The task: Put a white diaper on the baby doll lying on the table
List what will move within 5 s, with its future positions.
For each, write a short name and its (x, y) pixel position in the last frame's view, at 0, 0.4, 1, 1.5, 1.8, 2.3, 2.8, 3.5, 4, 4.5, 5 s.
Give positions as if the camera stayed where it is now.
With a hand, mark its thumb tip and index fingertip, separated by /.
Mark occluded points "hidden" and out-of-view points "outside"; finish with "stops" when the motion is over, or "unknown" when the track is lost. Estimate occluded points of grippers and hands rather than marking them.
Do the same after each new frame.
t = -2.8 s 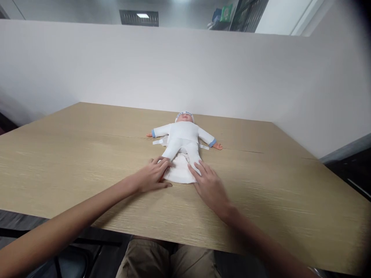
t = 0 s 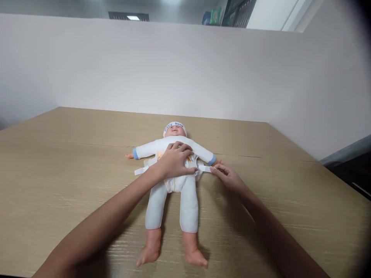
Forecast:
left hand: (197, 170)/(195, 156) (196, 170)/(194, 157) (186, 157)/(192, 144) (149, 164)/(149, 160) (146, 167)/(139, 168) (157, 149)/(149, 160) (161, 149)/(160, 150) (157, 149)/(155, 150) (170, 196)/(164, 191) (170, 186)/(164, 188) (168, 187)/(163, 191)
right hand: (209, 168)/(212, 174) (190, 154)/(195, 161) (191, 168)/(185, 156) (188, 166)/(182, 154) (163, 161)/(162, 159) (160, 161)/(160, 151) (165, 151)/(162, 144) (172, 150)/(166, 145) (182, 195)/(184, 196) (179, 190)/(179, 190) (176, 195)/(177, 191)

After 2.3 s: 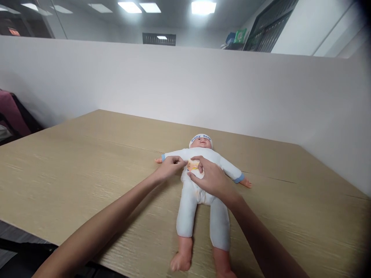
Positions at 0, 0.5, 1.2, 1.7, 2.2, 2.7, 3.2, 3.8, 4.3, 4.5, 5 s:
left hand: (190, 160)/(180, 168) (192, 160)/(189, 160) (189, 159)/(184, 160) (201, 208)/(193, 202) (200, 198)/(193, 198) (199, 198)/(193, 201) (197, 195)/(186, 186) (198, 191)/(194, 192) (198, 189)/(193, 188) (200, 191)/(195, 189) (180, 187)/(179, 182)
right hand: (191, 172)/(191, 162) (197, 162)/(193, 155) (205, 162)/(199, 157) (212, 209)/(214, 210) (208, 203)/(208, 203) (207, 208)/(207, 204) (213, 199)/(220, 196) (209, 197)/(213, 206) (211, 196)/(212, 200) (212, 199)/(212, 200) (231, 220)/(225, 202)

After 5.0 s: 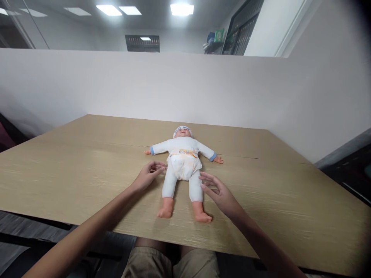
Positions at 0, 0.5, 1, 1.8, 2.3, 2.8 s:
baby doll in white outfit: (183, 158) (183, 158) (184, 161) outside outside outside
white diaper with orange print: (184, 165) (185, 166) (185, 170) outside outside outside
left hand: (165, 167)/(165, 165) (167, 151)/(163, 141) (167, 153)/(164, 148) outside unknown
right hand: (202, 184)/(201, 174) (201, 153)/(203, 144) (200, 154)/(201, 152) outside/(211, 259) outside/(178, 256) outside/(198, 275)

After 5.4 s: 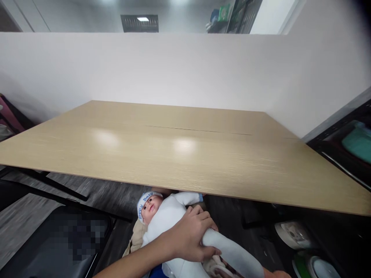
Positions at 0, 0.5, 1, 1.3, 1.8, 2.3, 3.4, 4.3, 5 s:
baby doll in white outfit: (177, 236) (171, 232) (171, 236) (170, 235) (170, 236) (167, 238) (171, 275) (197, 192) (192, 151)
white diaper with orange print: hidden hidden (197, 215) (200, 225) (205, 222) (206, 223) hidden hidden hidden
left hand: (222, 259)/(217, 233) (208, 260)/(206, 240) (209, 275)/(212, 248) (211, 277)/(209, 248) stops

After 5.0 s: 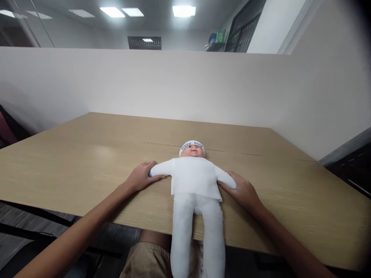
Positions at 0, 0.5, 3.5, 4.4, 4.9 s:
baby doll in white outfit: (196, 189) (193, 164) (191, 152) stops
white diaper with orange print: hidden hidden outside (193, 277) (187, 264)
left hand: (164, 176)/(158, 169) (167, 156)/(162, 152) outside outside outside/(176, 276)
right hand: (219, 180)/(221, 177) (214, 160)/(214, 155) unknown

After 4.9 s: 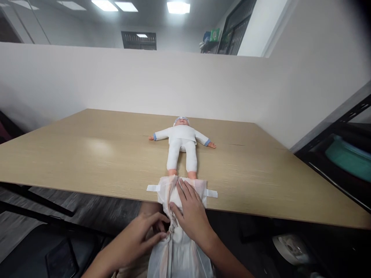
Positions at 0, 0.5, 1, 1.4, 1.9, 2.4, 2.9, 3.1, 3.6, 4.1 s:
baby doll in white outfit: (182, 138) (182, 138) (183, 139) (182, 132) (181, 126) (179, 125) (181, 133) (181, 135) (181, 138) (181, 138)
white diaper with orange print: (179, 220) (179, 205) (182, 203) (182, 199) (183, 177) (181, 163) stops
left hand: (166, 235)/(170, 226) (171, 169)/(190, 167) (188, 172)/(195, 171) (193, 148)/(203, 142) (193, 132)/(196, 125) (193, 132)/(195, 125) (191, 145)/(196, 135) (185, 149)/(188, 142) (158, 170)/(172, 161) (159, 165)/(173, 163)
right hand: (172, 202)/(175, 183) (173, 202)/(175, 183) (174, 204)/(175, 185) (174, 190)/(175, 170) (173, 157)/(173, 148) (178, 146)/(176, 141) (191, 147)/(195, 135) (193, 149)/(193, 139) (202, 167)/(191, 165) (202, 163)/(193, 165)

